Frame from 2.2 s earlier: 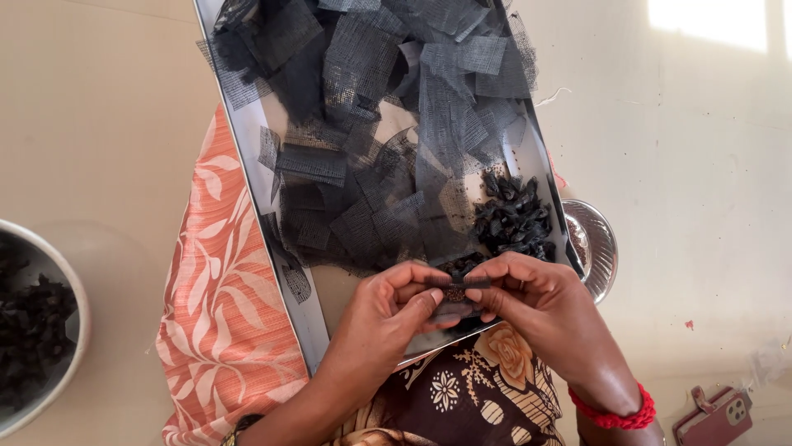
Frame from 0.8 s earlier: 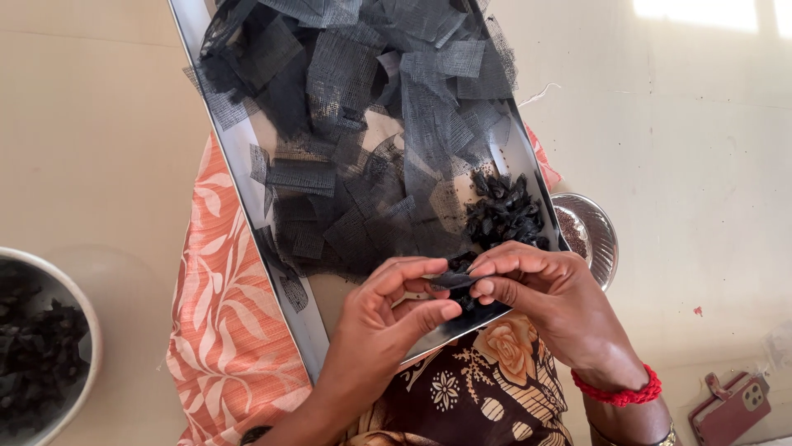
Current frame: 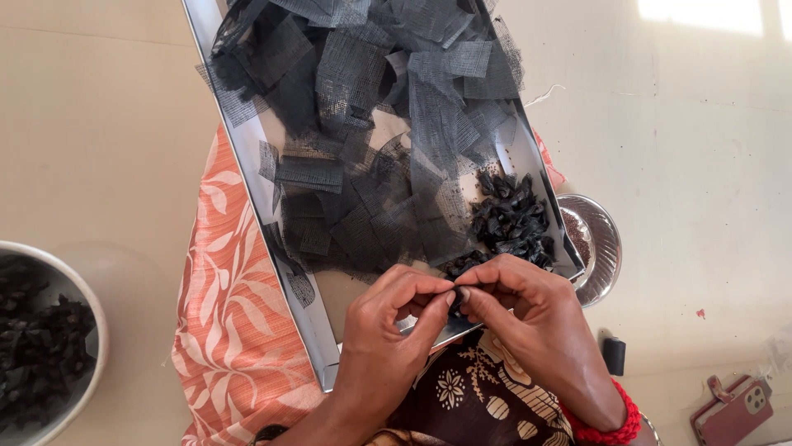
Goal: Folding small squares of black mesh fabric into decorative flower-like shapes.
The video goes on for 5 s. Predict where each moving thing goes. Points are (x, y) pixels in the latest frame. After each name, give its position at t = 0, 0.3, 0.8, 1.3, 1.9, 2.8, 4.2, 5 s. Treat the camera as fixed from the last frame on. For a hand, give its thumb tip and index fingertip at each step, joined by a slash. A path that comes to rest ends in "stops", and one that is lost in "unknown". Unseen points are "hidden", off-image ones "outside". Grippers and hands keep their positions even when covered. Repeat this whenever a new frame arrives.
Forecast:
small black mesh square: (459, 296) (454, 297) (466, 285) (459, 291) (454, 297) (453, 302) (473, 307) (471, 312)
left hand: (449, 299)/(450, 290) (447, 297)/(441, 289) (443, 295)/(449, 275) (451, 300)/(449, 287) (449, 304)/(447, 296) (444, 300)/(454, 291) (464, 321)/(467, 309) (464, 328)/(461, 318)
right hand: (467, 296)/(462, 287) (464, 298)/(454, 284) (488, 286)/(475, 274) (471, 296)/(459, 280) (464, 296)/(455, 289) (460, 324)/(449, 288) (483, 306)/(477, 298) (477, 312)/(485, 324)

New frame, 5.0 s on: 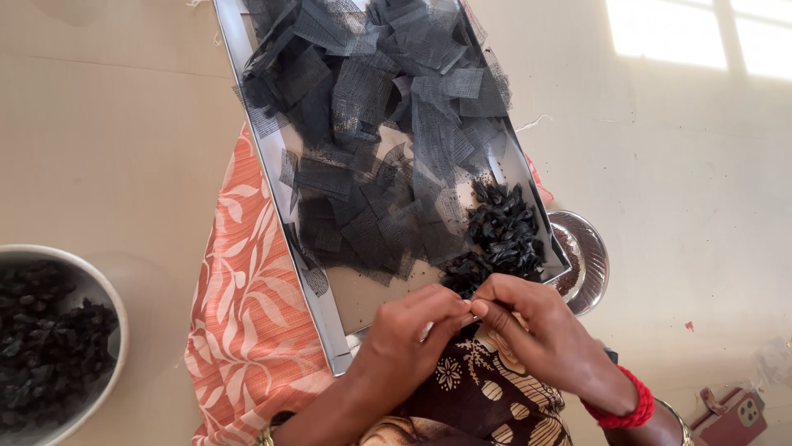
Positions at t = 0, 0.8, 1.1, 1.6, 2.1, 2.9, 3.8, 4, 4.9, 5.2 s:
small black mesh square: hidden hidden hidden hidden hidden (423, 230) (420, 248) (428, 270) (435, 295) (433, 291)
left hand: (466, 317)/(462, 308) (455, 308)/(460, 303) (458, 315)/(455, 308) (439, 290)/(446, 291) (440, 301)/(450, 301) (435, 293)/(444, 289) (421, 267)/(412, 238) (417, 270)/(419, 270) (424, 279)/(440, 273) (423, 281)/(440, 271)
right hand: (477, 306)/(484, 318) (470, 310)/(477, 304) (471, 306)/(477, 310) (505, 289)/(501, 268) (413, 237)/(406, 211) (430, 240)/(427, 233) (436, 253)/(433, 243) (457, 270)/(457, 248) (526, 286)/(528, 277) (538, 288)/(540, 283)

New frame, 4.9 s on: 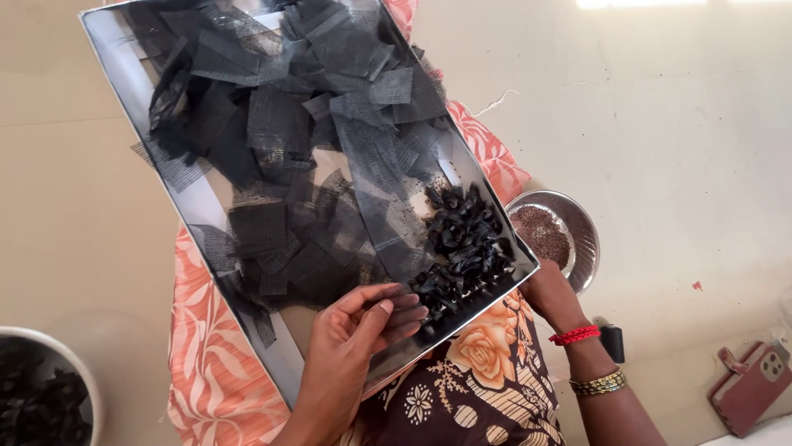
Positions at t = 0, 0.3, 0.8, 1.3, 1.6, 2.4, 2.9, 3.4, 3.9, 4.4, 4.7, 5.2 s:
small black mesh square: (398, 316) (396, 312) (402, 322) (397, 325) (400, 325) (401, 325) (406, 321) (406, 320) (405, 315) (407, 315) (411, 318) (415, 308)
left hand: (383, 301)/(402, 290) (382, 303)/(403, 288) (393, 311)/(414, 300) (396, 318)/(418, 307) (397, 320)/(419, 310) (400, 320)/(422, 311) (392, 317)/(412, 305) (393, 316)/(414, 307) (394, 313)/(410, 299) (391, 310)/(409, 298) (396, 313)/(415, 301) (397, 313)/(410, 302)
right hand: (514, 275)/(515, 265) (528, 275)/(530, 268) (560, 252)/(548, 241) (420, 319)/(406, 309) (430, 320)/(414, 309) (428, 317)/(414, 303) (561, 255)/(553, 239) (573, 237)/(572, 226) (426, 323)/(416, 308) (439, 338)/(419, 309) (435, 319)/(424, 308) (427, 322)/(427, 312)

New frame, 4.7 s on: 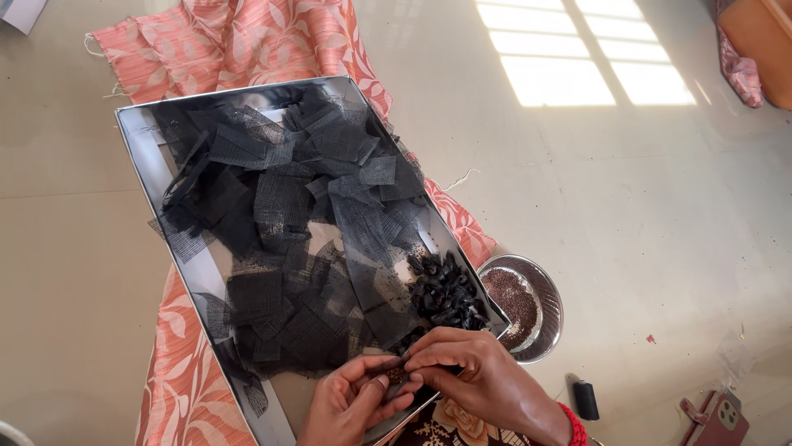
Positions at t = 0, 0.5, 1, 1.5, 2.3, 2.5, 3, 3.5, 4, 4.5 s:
small black mesh square: (396, 378) (399, 368) (401, 365) (402, 359) (399, 368) (400, 368) (408, 364) stops
left hand: (381, 375)/(398, 362) (382, 375)/(394, 363) (388, 365)/(402, 356) (397, 371)/(395, 350) (391, 379)/(393, 365) (395, 378)/(394, 363) (397, 369)/(402, 362) (400, 370)/(403, 361) (402, 369)/(410, 361) (401, 364)/(406, 361)
right hand: (419, 376)/(408, 366) (412, 379)/(411, 370) (416, 366)/(410, 349) (425, 358)/(417, 348) (405, 369)/(398, 351) (405, 371)/(396, 353) (415, 363)/(409, 355) (419, 362)/(408, 357) stops

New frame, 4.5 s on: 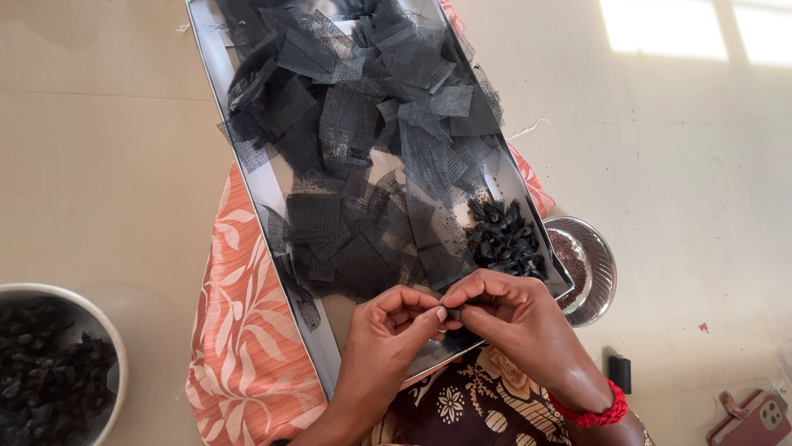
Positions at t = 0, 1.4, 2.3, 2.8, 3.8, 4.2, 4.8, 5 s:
small black mesh square: (450, 313) (447, 318) (451, 326) (458, 323) (467, 323) (459, 321) stops
left hand: (437, 311)/(442, 310) (439, 317)/(445, 308) (440, 323)/(447, 320) (455, 335)/(454, 327) (458, 335)/(459, 326) (448, 317)/(459, 314) (459, 329)/(459, 304) (449, 319)/(461, 313)
right hand: (460, 312)/(448, 306) (457, 332)/(450, 314) (468, 345)/(454, 321) (467, 324)/(461, 326) (474, 323)/(467, 323) (467, 326)/(467, 316) (471, 322)/(468, 312) (469, 323)/(473, 298)

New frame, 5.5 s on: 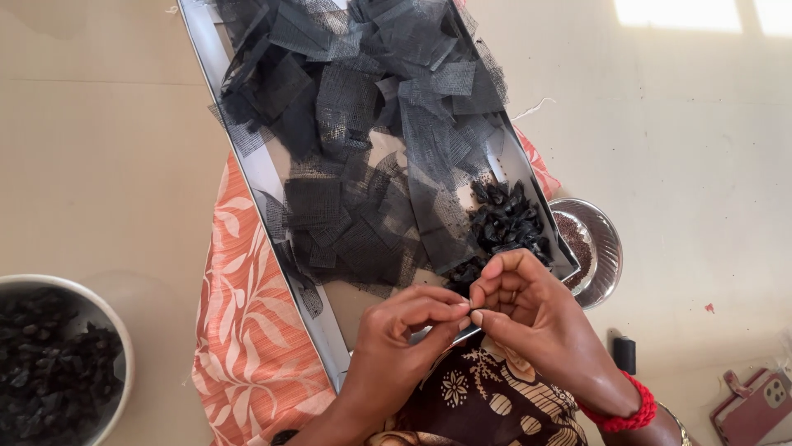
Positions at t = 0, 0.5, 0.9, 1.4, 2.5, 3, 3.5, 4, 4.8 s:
small black mesh square: hidden hidden hidden hidden hidden hidden hidden (386, 230) (403, 277)
left hand: (461, 323)/(469, 310) (453, 319)/(458, 306) (464, 329)/(466, 320) (458, 322)/(460, 310) (422, 291)/(435, 282) (403, 286)/(416, 279) (395, 287)/(405, 279) (393, 287)/(400, 278) (391, 275)/(409, 268)
right hand: (480, 317)/(483, 278) (480, 323)/(485, 268) (482, 310)/(483, 271) (482, 317)/(494, 269) (587, 247)/(612, 199) (444, 287)/(441, 245) (405, 265)/(406, 231) (394, 242)/(393, 230) (550, 232)/(548, 211)

